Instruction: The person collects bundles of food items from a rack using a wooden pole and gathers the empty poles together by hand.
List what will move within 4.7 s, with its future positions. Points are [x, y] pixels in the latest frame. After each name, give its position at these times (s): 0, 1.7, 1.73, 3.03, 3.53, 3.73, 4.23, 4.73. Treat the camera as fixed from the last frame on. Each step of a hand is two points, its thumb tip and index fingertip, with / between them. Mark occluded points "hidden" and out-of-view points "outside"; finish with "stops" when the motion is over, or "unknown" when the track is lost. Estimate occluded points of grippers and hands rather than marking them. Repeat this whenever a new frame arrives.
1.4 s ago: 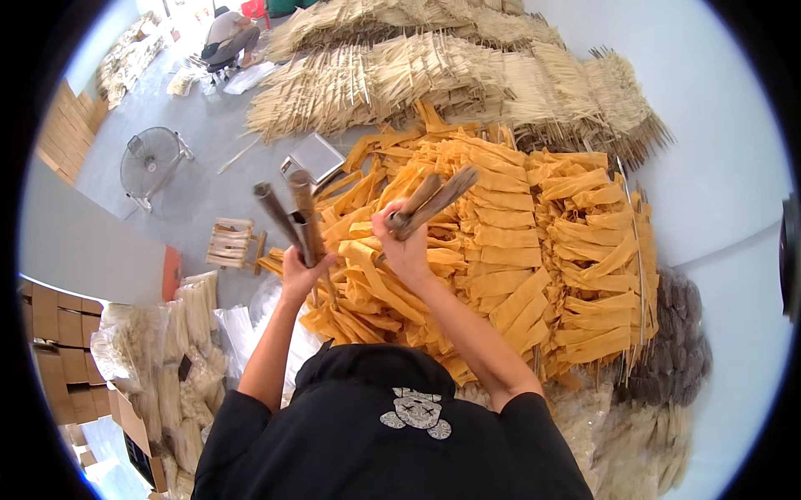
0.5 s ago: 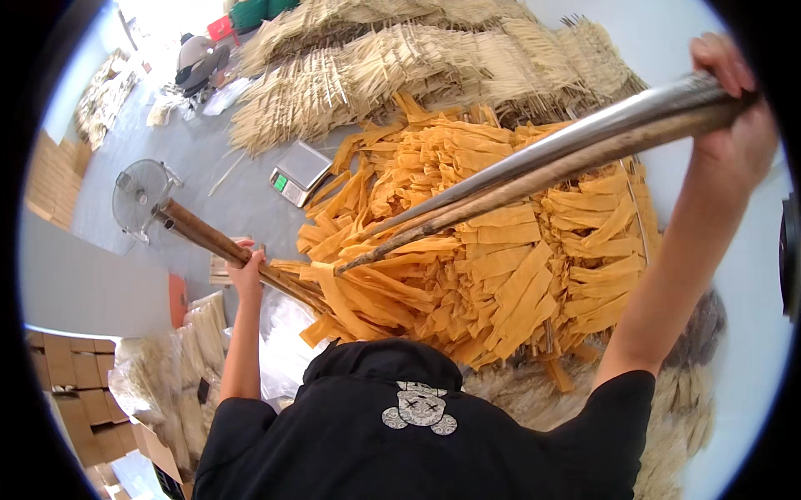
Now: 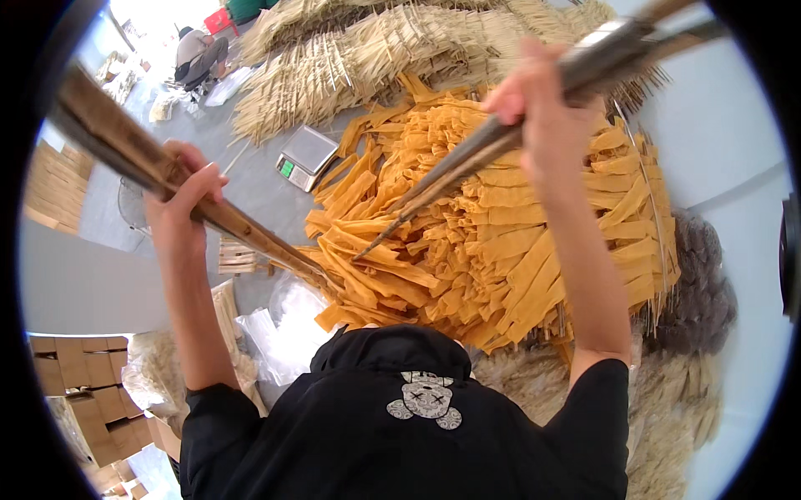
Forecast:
bundle of metal and wooden poles: [219, 215] [416, 191] [420, 193] [288, 276] [298, 337] [326, 329] [288, 194] [239, 282]
left hand: [219, 166]/[205, 150] [412, 222]/[410, 192] [419, 222]/[416, 192] unknown
right hand: [520, 45]/[521, 71] [440, 239]/[466, 204] [448, 238]/[472, 208] [357, 312]/[370, 199] [349, 346]/[318, 269] [379, 340]/[368, 245] [426, 260]/[439, 201] [421, 282]/[419, 238]

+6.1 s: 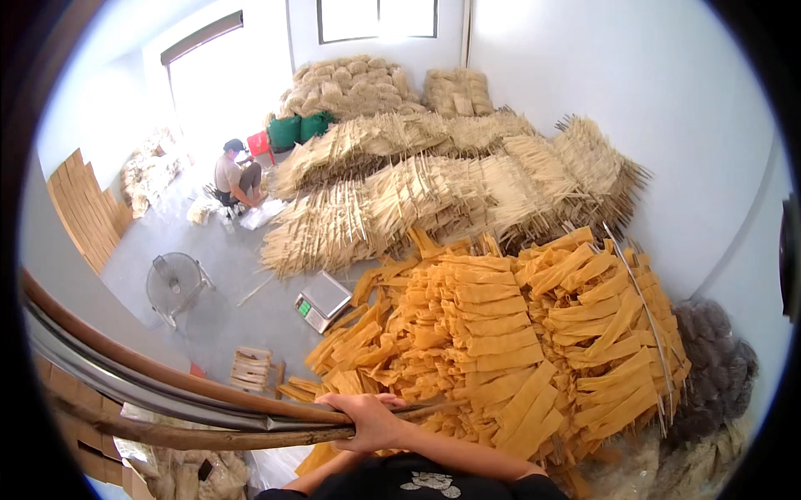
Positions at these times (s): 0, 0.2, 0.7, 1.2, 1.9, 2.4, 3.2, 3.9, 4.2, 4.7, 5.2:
bundle of metal and wooden poles: [238, 419] [225, 419] [250, 409] [323, 426] [366, 447] [419, 444] [388, 424] [389, 427] [387, 402] [441, 404] [457, 424]
left hand: [383, 423]/[399, 391] [369, 418]/[393, 396] [362, 431]/[401, 420] [411, 462]/[425, 449] [388, 415]/[398, 397] [429, 437]/[432, 447] [370, 436]/[407, 431] [370, 444]/[406, 429] [359, 439]/[397, 425] [399, 446]/[434, 434] [429, 461]/[448, 457]
right hand: [338, 438]/[318, 403] [329, 440]/[308, 405] [312, 442]/[292, 395] [358, 452]/[347, 422] [375, 454]/[363, 436] [367, 469]/[355, 461] [351, 474]/[341, 470] [370, 471]/[352, 464] [414, 455]/[414, 431] [513, 458]/[518, 446] [542, 465]/[553, 454]

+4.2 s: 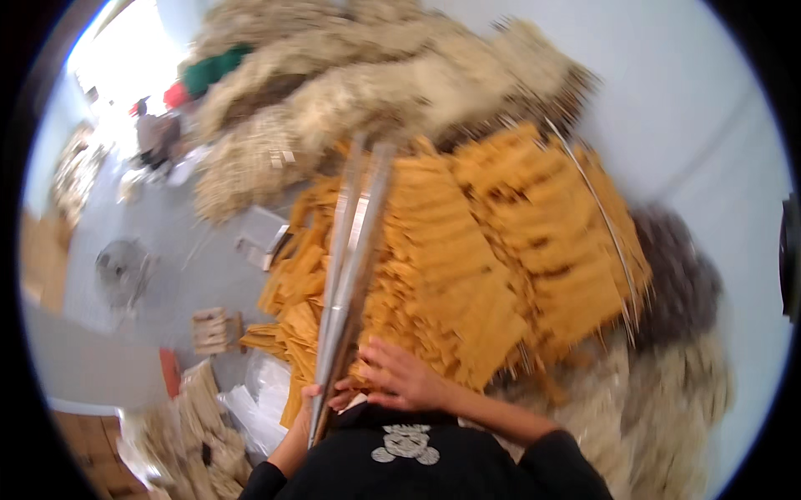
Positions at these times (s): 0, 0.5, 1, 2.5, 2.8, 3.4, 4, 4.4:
bundle of metal and wooden poles: [335, 337] [395, 329] [417, 347] [386, 350] [363, 347] [290, 339] [304, 337] [320, 343]
bunch of three wooden poles: hidden hidden hidden [485, 270] [496, 248] [484, 236] [469, 277] [460, 316]
bunch of wide orange food strips: [457, 269] [457, 269] [457, 269] [471, 260] [458, 254] [410, 257] [367, 292] [364, 318]
left hand: [315, 385]/[352, 360] [357, 385]/[394, 363] [393, 396]/[414, 384] [378, 404]/[403, 379] [353, 409]/[384, 376] [289, 407]/[318, 378] [292, 387]/[327, 356] [305, 384]/[343, 356]
right hand: [373, 395]/[365, 370] [483, 374]/[487, 361] [515, 377]/[524, 364] [515, 356]/[515, 359] [518, 340]/[518, 344] [499, 335]/[502, 333] [496, 393]/[505, 372] [494, 421]/[508, 393]

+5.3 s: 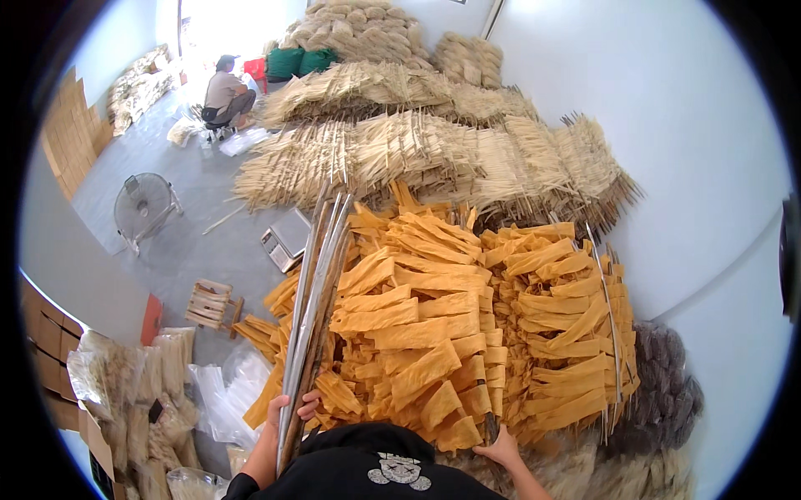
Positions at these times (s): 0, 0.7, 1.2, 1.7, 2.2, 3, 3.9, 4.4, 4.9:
bundle of metal and wooden poles: [304, 350] [298, 349] [298, 348] [308, 345] [306, 350] [280, 360] [303, 358] [270, 351] [256, 343]
bunch of three wooden poles: [479, 344] [485, 343] [459, 342] [421, 383] [434, 404] [460, 378] [453, 414] [464, 340] [437, 307]
bunch of wide orange food strips: [419, 325] [425, 324] [422, 319] [389, 337] [394, 375] [403, 365] [403, 388] [436, 355] [397, 330]
left hand: [286, 397]/[320, 375] [283, 396]/[314, 373] [280, 395]/[313, 373] [286, 388]/[323, 368] [281, 393]/[317, 374] [264, 400]/[295, 377] [282, 399]/[319, 385] [256, 394]/[290, 371] [241, 386]/[272, 364]
right hand: [474, 451]/[499, 429] [486, 444]/[497, 433] [480, 452]/[486, 431] [477, 490]/[490, 468] [502, 488]/[509, 468] [538, 417]/[540, 407] [531, 438]/[531, 427] [564, 344]/[564, 331] [523, 288]/[520, 282]

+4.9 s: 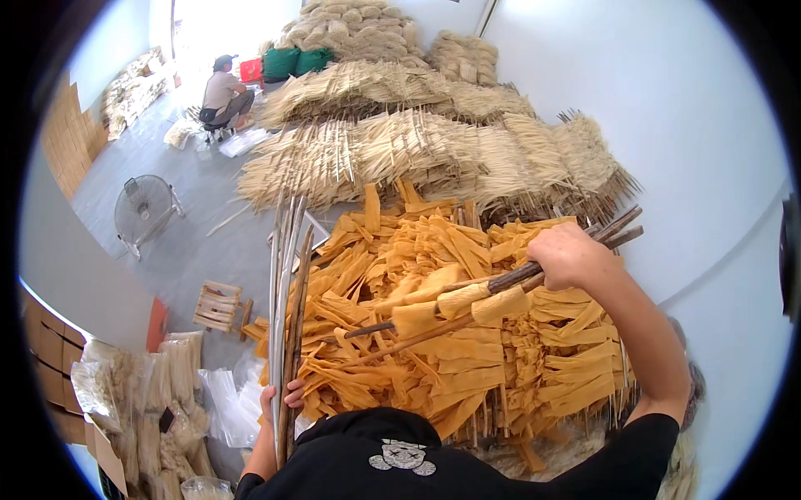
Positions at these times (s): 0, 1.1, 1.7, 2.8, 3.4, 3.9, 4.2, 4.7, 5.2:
bundle of metal and wooden poles: [284, 344] [285, 343] [298, 340] [341, 351] [339, 355] [348, 382] [351, 383] [365, 379] [347, 385]
bunch of three wooden poles: [476, 295] [460, 286] [533, 301] [577, 303] [590, 276] [579, 314] [569, 318] [576, 311] [595, 325]
bunch of wide orange food strips: [413, 325] [350, 356] stops
left hand: [271, 389]/[300, 364] [269, 386]/[299, 363] [273, 373]/[312, 363] [316, 373]/[350, 367] [317, 386]/[351, 372] [334, 397]/[363, 391] [338, 401]/[366, 394] [344, 406]/[376, 399] [335, 404]/[360, 397]
right hand: [554, 274]/[550, 269] [514, 260]/[513, 256] [629, 244]/[626, 253] [763, 323]/[765, 320] [744, 325]/[748, 313] [710, 338]/[711, 327] [694, 347]/[693, 334] [687, 345]/[689, 329] [738, 364]/[750, 339]

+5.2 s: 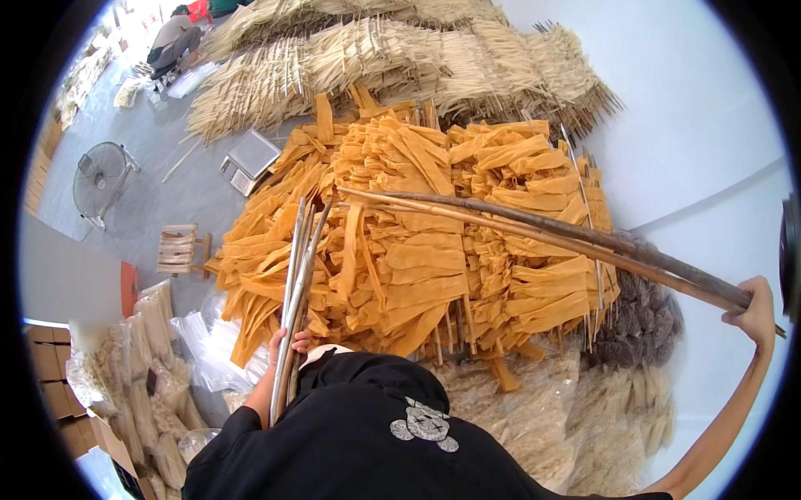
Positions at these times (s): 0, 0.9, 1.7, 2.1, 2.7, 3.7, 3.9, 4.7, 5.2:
bundle of metal and wooden poles: [292, 306] [248, 301] [275, 279] [287, 271] [212, 213] [227, 256] [259, 281] [292, 306] [344, 341]
bunch of three wooden poles: [563, 235] [465, 246] [532, 243] [526, 229] [444, 211] [352, 132] [273, 192] [297, 322] [334, 352]
left hand: [281, 329]/[307, 318] [237, 334]/[266, 309] [260, 298]/[291, 285] [274, 301]/[298, 285] [224, 222]/[224, 207] [170, 211]/[162, 198] [228, 247]/[226, 235] [246, 272]/[272, 259] [252, 286]/[265, 261]
right hand: [728, 319]/[744, 295] [597, 316]/[606, 303] [684, 370]/[692, 368] [585, 363]/[597, 357] [488, 361]/[497, 360] [449, 311]/[460, 307] [417, 333]/[429, 327] [435, 401]/[454, 389] [447, 405]/[466, 392]

